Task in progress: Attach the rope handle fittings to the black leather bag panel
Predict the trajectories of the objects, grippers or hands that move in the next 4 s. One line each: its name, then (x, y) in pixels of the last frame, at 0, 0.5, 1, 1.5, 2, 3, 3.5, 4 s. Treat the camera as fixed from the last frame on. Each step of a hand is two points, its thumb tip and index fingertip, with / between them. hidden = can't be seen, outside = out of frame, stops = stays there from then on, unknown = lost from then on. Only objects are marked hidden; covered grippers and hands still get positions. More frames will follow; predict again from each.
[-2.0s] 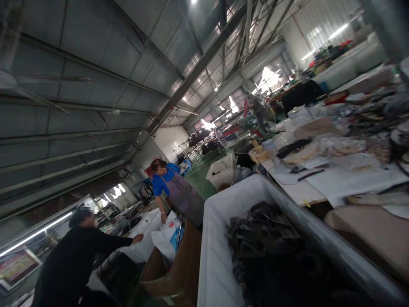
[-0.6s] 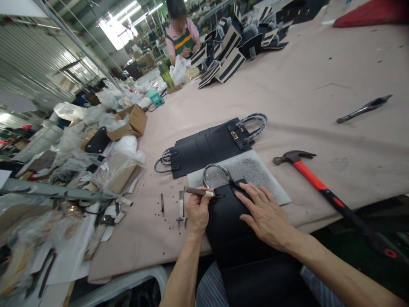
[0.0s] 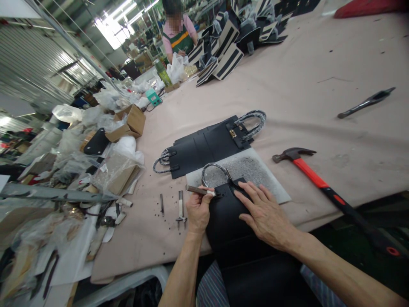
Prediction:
left hand: (211, 192)/(209, 190) (211, 191)/(210, 189) (216, 195)/(219, 192) (210, 190)/(207, 190) (209, 190)/(202, 188) (212, 190)/(208, 186) (211, 189)/(206, 186) (213, 191)/(212, 187)

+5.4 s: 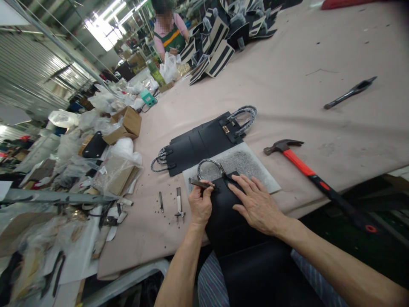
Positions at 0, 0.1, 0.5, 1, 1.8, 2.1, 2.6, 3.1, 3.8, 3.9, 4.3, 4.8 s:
flat metal punch tool: (201, 183) (199, 183) (199, 184) (201, 184) (206, 185) (205, 184) (206, 183) (208, 186) stops
red and black claw hammer: (313, 177) (313, 177) (313, 177) (313, 177) (313, 177) (310, 178) (312, 177) (303, 195) (292, 180) (252, 203) (247, 210) (299, 167)
right hand: (236, 202)/(228, 186) (235, 203)/(228, 186) (235, 203)/(228, 186) (236, 202)/(228, 186) (272, 179)/(269, 165) (300, 177)/(305, 168) (304, 171)/(305, 166) (290, 174)/(293, 185) (252, 187)/(260, 191) (247, 195)/(262, 199) (249, 194)/(264, 202) (289, 164)/(295, 173)

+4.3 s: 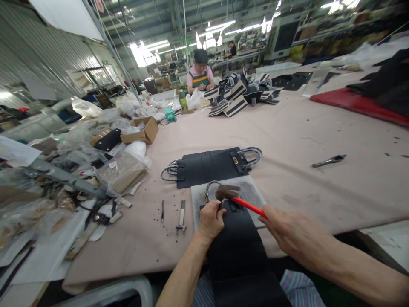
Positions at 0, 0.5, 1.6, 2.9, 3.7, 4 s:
flat metal punch tool: (220, 204) (219, 203) (213, 208) (211, 203) (216, 204) (221, 202)
red and black claw hammer: (272, 218) (296, 205) stops
left hand: (220, 208)/(222, 208) (221, 208)/(223, 205) (215, 205)/(216, 202) (218, 205)/(220, 202) (222, 206)/(225, 203) (224, 206)/(229, 204)
right hand: (271, 209)/(279, 219) (288, 201)/(291, 210) (233, 215)/(228, 200) (234, 215)/(232, 203) (234, 216)/(232, 203) (242, 214)/(238, 198)

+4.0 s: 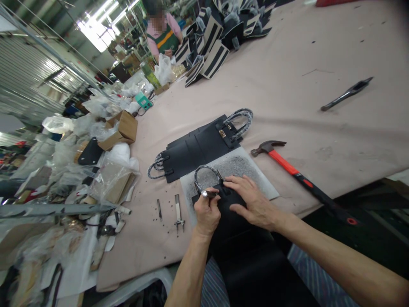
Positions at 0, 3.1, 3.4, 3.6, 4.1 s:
flat metal punch tool: (209, 194) (213, 189) (213, 191) (212, 192) (177, 187)
left hand: (213, 196)/(217, 193) (215, 196)/(218, 194) (215, 196)/(217, 191) (215, 196)/(218, 192) (185, 187)/(188, 187)
right hand: (233, 201)/(226, 185) (282, 192)/(297, 200) (297, 178)/(304, 187) (254, 194)/(248, 179) (231, 203)/(224, 184)

